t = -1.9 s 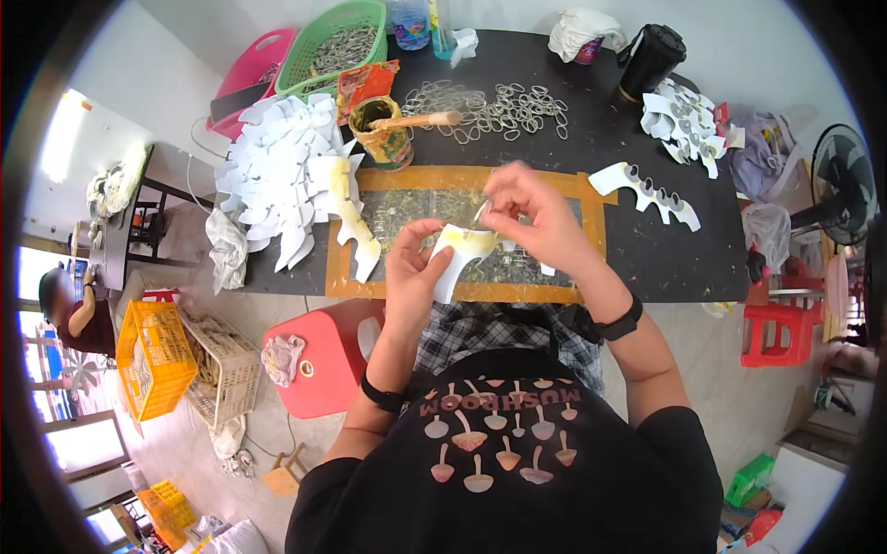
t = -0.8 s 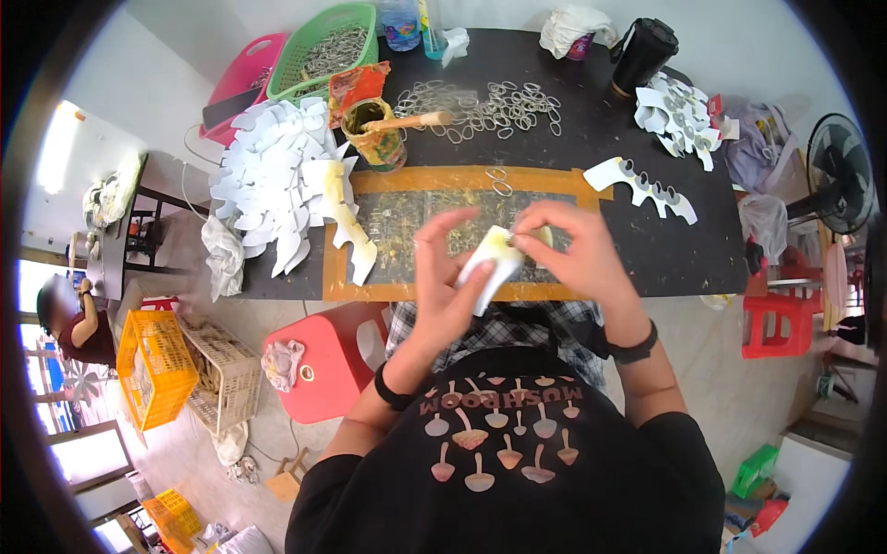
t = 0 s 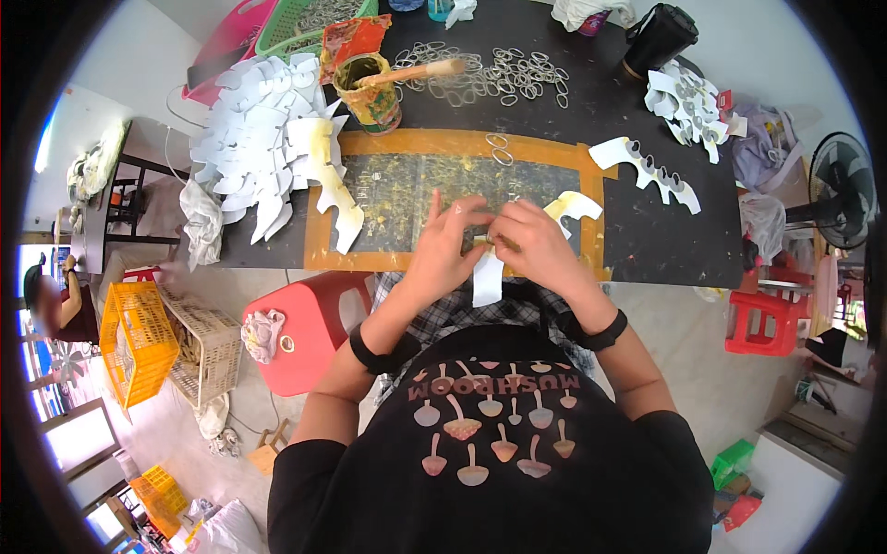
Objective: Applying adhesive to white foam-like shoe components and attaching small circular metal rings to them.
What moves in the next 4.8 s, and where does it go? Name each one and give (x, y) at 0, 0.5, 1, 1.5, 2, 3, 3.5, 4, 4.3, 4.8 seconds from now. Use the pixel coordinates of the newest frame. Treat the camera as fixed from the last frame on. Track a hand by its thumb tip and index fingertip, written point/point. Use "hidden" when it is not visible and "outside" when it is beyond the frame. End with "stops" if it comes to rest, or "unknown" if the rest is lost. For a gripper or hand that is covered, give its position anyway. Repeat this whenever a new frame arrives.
white notched shoe component with glue: (521, 238) (523, 238) (531, 238) (530, 244) (532, 242) (538, 254) (534, 255) (533, 258) (533, 258) (532, 251)
oval metal ring: (488, 235) (496, 229) (492, 231) (494, 232) (495, 233) (510, 240) (506, 238) (511, 240) (509, 239) (501, 241)
left hand: (482, 245)/(485, 209) (484, 249)/(493, 232) (484, 253)/(489, 250) (484, 252)/(491, 246) (484, 250)/(491, 246) (484, 255)/(496, 251) (486, 256)/(494, 251) (486, 259)/(500, 251) (485, 261)/(502, 253) (481, 243)/(496, 225)
right hand: (500, 244)/(503, 238) (504, 254)/(507, 248) (513, 248)/(510, 243) (517, 247)/(508, 232) (508, 261)/(513, 252) (519, 268)/(518, 260) (519, 261)/(513, 246) (529, 263)/(520, 250) (522, 267)/(518, 241) (510, 268)/(514, 231)

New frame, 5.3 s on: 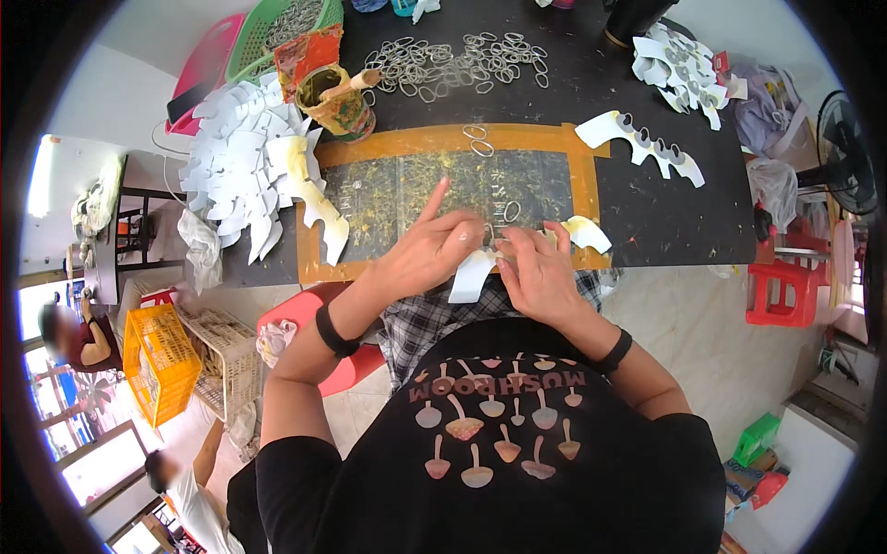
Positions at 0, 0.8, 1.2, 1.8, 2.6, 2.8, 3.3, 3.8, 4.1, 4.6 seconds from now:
white notched shoe component with glue: (523, 244) (522, 248) (520, 246) (496, 266) (475, 280) (485, 281) (462, 248) (486, 284) (475, 278) (494, 257)
oval metal ring: (488, 235) (486, 237) (486, 235) (491, 243) (454, 255) (475, 252) (479, 227) (512, 270) (491, 259) (514, 227)
left hand: (470, 244)/(477, 235) (453, 267)/(480, 252) (453, 272)/(479, 252) (418, 262)/(423, 214) (449, 255)/(451, 273) (452, 255)/(468, 270) (459, 236)/(472, 224) (494, 287)/(505, 271) (483, 272)/(497, 261) (492, 278)/(482, 266)
right hand: (504, 262)/(505, 234) (504, 267)/(500, 257) (504, 244)/(504, 229) (495, 257)/(506, 249) (464, 246)/(473, 260) (471, 246)/(484, 263) (488, 217)/(486, 233) (490, 253)/(517, 259) (496, 235)/(510, 253) (502, 196)/(513, 219)

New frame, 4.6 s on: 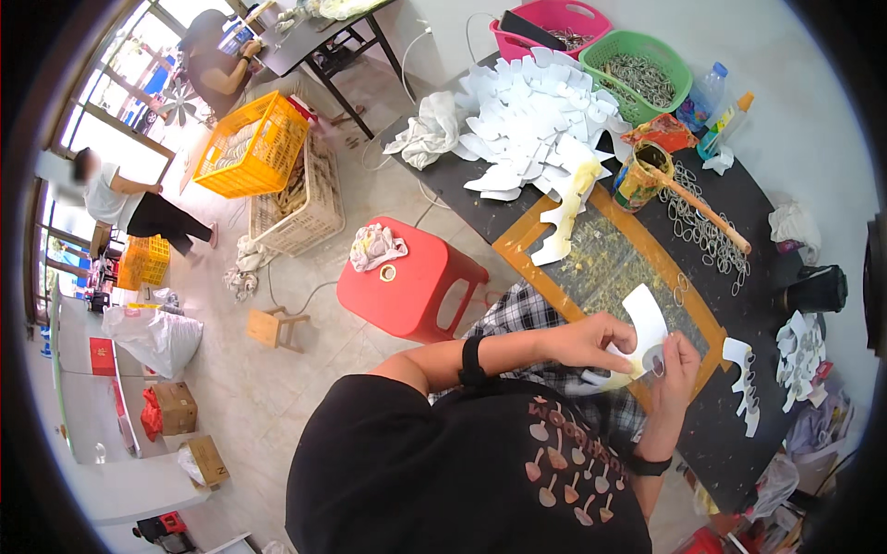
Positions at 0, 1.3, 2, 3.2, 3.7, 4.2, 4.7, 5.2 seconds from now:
white notched shoe component with glue: (632, 366) (598, 301) (596, 297) (610, 303) (609, 314) stops
oval metal ring: (657, 360) (617, 281) (616, 281) (629, 290) (627, 290) (630, 291) stops
oval metal ring: (679, 295) (679, 295) (678, 282) (639, 320) (633, 322) (636, 314) (623, 315) (626, 316)
left hand: (625, 377)/(621, 364) (597, 297)/(596, 282) (595, 293)/(595, 278) (611, 306)/(609, 294) stops
right hand: (670, 336)/(660, 355) (655, 348)/(659, 336) (669, 303)/(672, 292) (635, 323)/(647, 310) (631, 328)/(637, 318) (633, 321)/(639, 311) (617, 321)/(623, 317) (620, 325)/(626, 322)

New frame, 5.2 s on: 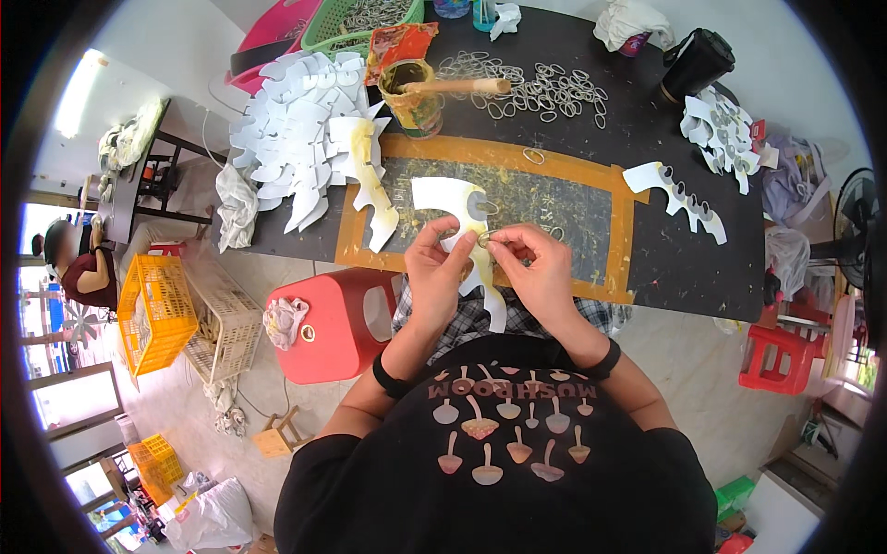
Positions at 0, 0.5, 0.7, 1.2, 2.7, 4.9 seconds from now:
white notched shoe component with glue: (477, 245) (500, 247) (510, 249) (517, 272) stops
oval metal ring: (484, 206) (505, 217) (513, 214) (487, 254) (499, 236) (497, 240)
oval metal ring: (485, 240) (511, 251) (523, 247) (519, 259) (527, 251) (518, 250)
left hand: (471, 238)/(461, 225) (501, 259)/(489, 239) (499, 267)/(491, 227) (485, 264)/(467, 235) (515, 268)/(518, 263) (503, 272)/(511, 262)
right hand: (492, 248)/(497, 240) (518, 254)/(517, 249) (532, 249)/(535, 249) (539, 261)/(536, 254) (546, 278)/(538, 266) (528, 294)/(523, 267)

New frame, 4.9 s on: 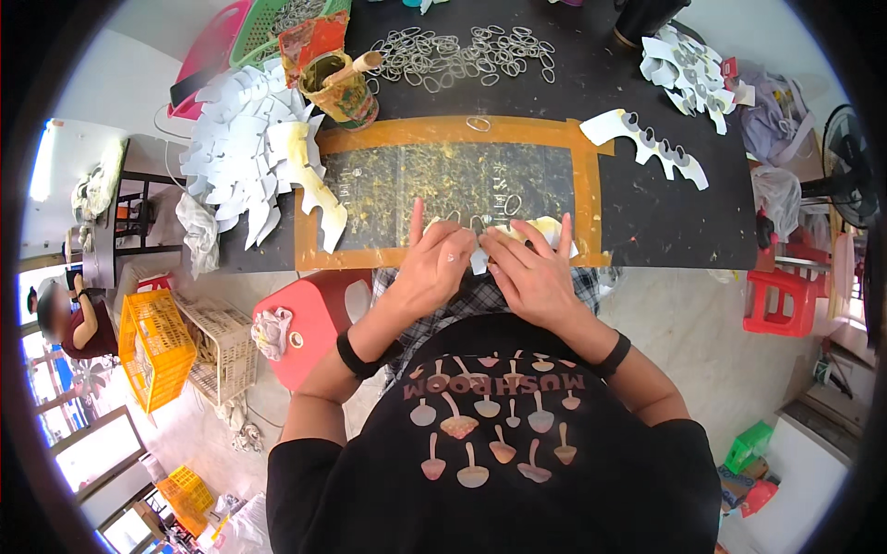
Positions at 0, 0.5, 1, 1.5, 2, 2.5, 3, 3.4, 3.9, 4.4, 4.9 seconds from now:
white notched shoe component with glue: (484, 247) (483, 247) (482, 249) (486, 241) (482, 254) (490, 315) (461, 222) (464, 240) (462, 262) (449, 250) (473, 248)
oval metal ring: (452, 217) (452, 218) (453, 218) (453, 219) (455, 206) (458, 191) (462, 174) (461, 190) (460, 214) (460, 218) (478, 201)
oval metal ring: (477, 224) (479, 228) (478, 227) (477, 225) (478, 240) (491, 279) (485, 202) (486, 220) (478, 246) (469, 251) (493, 234)
left hand: (466, 249)/(468, 239) (464, 243)/(468, 232) (460, 245)/(466, 235) (454, 269)/(475, 247) (467, 252)/(465, 225) (476, 290)/(466, 293) (467, 250)/(460, 263) (474, 238)/(481, 250) (459, 264)/(481, 267) (457, 243)/(463, 244) (409, 232)/(453, 230)
right hand: (496, 268)/(486, 241) (494, 269)/(489, 239) (496, 267)/(492, 242) (519, 215)/(518, 193) (495, 248)/(498, 239) (507, 288)/(509, 283) (490, 225)/(488, 220) (505, 227)/(501, 218) (483, 241)/(479, 258) (473, 253)/(484, 254) (495, 229)/(493, 252)

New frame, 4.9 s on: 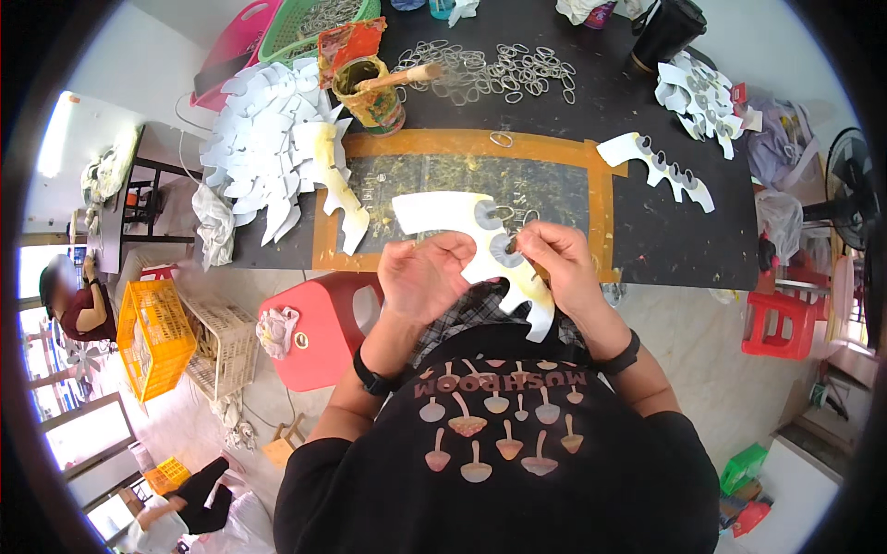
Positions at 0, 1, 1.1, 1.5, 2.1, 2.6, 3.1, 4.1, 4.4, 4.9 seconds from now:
white notched shoe component with glue: (493, 258) (437, 231) (438, 232) (437, 233) (442, 234) (447, 233) (451, 236) (511, 238) stops
oval metal ring: (500, 213) (438, 207) (439, 208) (442, 208) (440, 208) (448, 211) (446, 218) hidden hidden hidden
oval metal ring: (513, 245) (444, 217) (445, 217) (449, 220) (449, 225) (453, 222) (456, 227) hidden hidden hidden
oval metal ring: (531, 217) (531, 217) (531, 217) (512, 229) (477, 240) (475, 241) (480, 243) (539, 232) stops
left hand: (433, 238)/(475, 239) (451, 247)/(448, 245) (453, 249)/(449, 247) (453, 255)/(446, 248) (458, 252)/(444, 236) (460, 253)/(446, 232) (470, 257)/(454, 230) (532, 242)/(538, 220) stops
right hand: (516, 241)/(511, 263) (541, 204)/(539, 188) (536, 221)/(533, 201) (527, 242)/(517, 226) (486, 243)/(484, 228) (485, 246)/(485, 234) (485, 248)/(485, 242) (550, 247)/(552, 242) (560, 247)/(563, 233) (546, 240)/(552, 236)

